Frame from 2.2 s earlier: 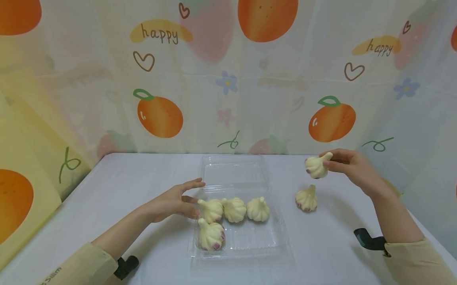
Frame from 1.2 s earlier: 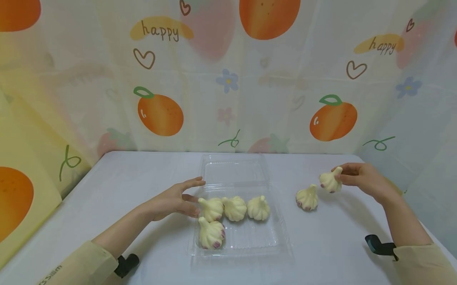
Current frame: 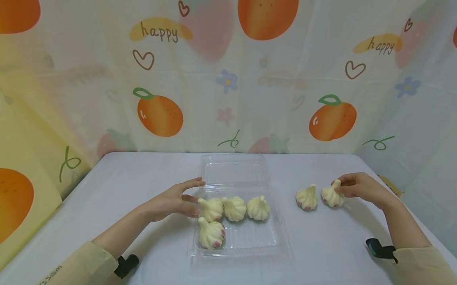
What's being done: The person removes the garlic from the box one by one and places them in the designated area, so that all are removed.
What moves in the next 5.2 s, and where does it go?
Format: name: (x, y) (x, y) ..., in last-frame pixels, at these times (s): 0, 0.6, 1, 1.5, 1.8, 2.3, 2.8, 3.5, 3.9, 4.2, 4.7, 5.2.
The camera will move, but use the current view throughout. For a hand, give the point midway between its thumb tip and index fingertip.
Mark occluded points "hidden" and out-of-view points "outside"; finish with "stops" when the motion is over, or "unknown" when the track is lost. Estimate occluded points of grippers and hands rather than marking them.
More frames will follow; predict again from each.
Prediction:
right hand: (328, 186) (328, 187) (326, 187) (325, 183) (325, 174) (318, 164) (296, 171) (259, 191) (244, 199) (237, 200) (213, 219) (208, 224)

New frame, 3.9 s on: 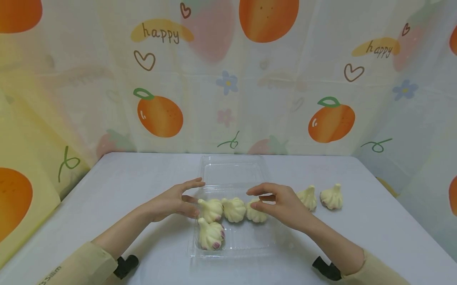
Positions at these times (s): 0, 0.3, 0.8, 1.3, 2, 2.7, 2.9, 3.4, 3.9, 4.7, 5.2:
garlic bulb with purple spots: (211, 235) (211, 235) (211, 235) (211, 235) (210, 235) (210, 236) (212, 236) (216, 234) (227, 216) (251, 185) (272, 176)
right hand: (244, 199) (237, 201) (213, 219) (208, 224) (205, 232) (206, 236) (207, 236) (212, 232) (223, 215) (248, 184) (270, 175)

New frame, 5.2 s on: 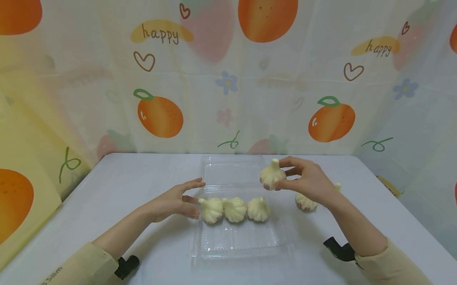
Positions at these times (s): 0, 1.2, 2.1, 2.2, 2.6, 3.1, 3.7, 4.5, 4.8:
garlic bulb with purple spots: (272, 176) (328, 159) (353, 168) (354, 170) (356, 182) (357, 190) stops
right hand: (270, 175) (324, 158) (350, 166) (350, 168) (353, 179) (354, 187) stops

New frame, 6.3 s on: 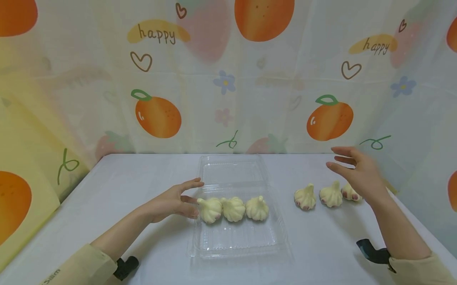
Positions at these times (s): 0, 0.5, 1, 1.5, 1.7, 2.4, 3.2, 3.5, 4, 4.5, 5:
white garlic bulb: (257, 209) (257, 209) (257, 209) (257, 209) (257, 209) (256, 209) (257, 210) (257, 208) (260, 203) (267, 197) (281, 188)
right hand: (325, 156) (291, 169) (266, 184) (253, 195) (251, 198) (253, 202) (254, 199) (254, 198) (257, 193) (266, 185) (282, 178)

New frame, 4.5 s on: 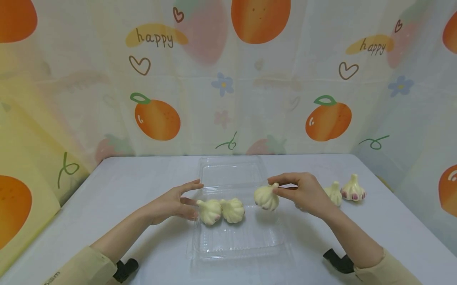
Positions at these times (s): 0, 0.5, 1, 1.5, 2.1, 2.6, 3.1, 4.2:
white garlic bulb: (266, 198) (280, 189) (295, 189) (308, 194) (316, 207) (319, 216) (318, 219) (320, 222)
right hand: (265, 186) (280, 179) (296, 177) (309, 180) (314, 195) (315, 203) (315, 207) (316, 211)

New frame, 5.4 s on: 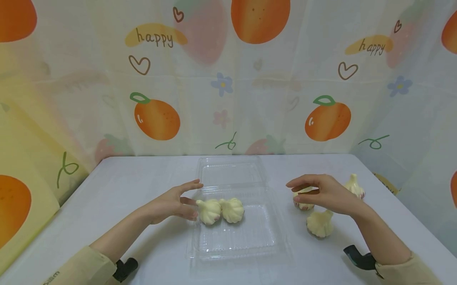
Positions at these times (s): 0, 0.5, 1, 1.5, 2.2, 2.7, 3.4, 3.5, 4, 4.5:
right hand: (286, 193) (266, 192) (249, 193) (233, 196) (225, 203) (224, 209) (226, 213) (226, 213) (227, 209) (229, 206)

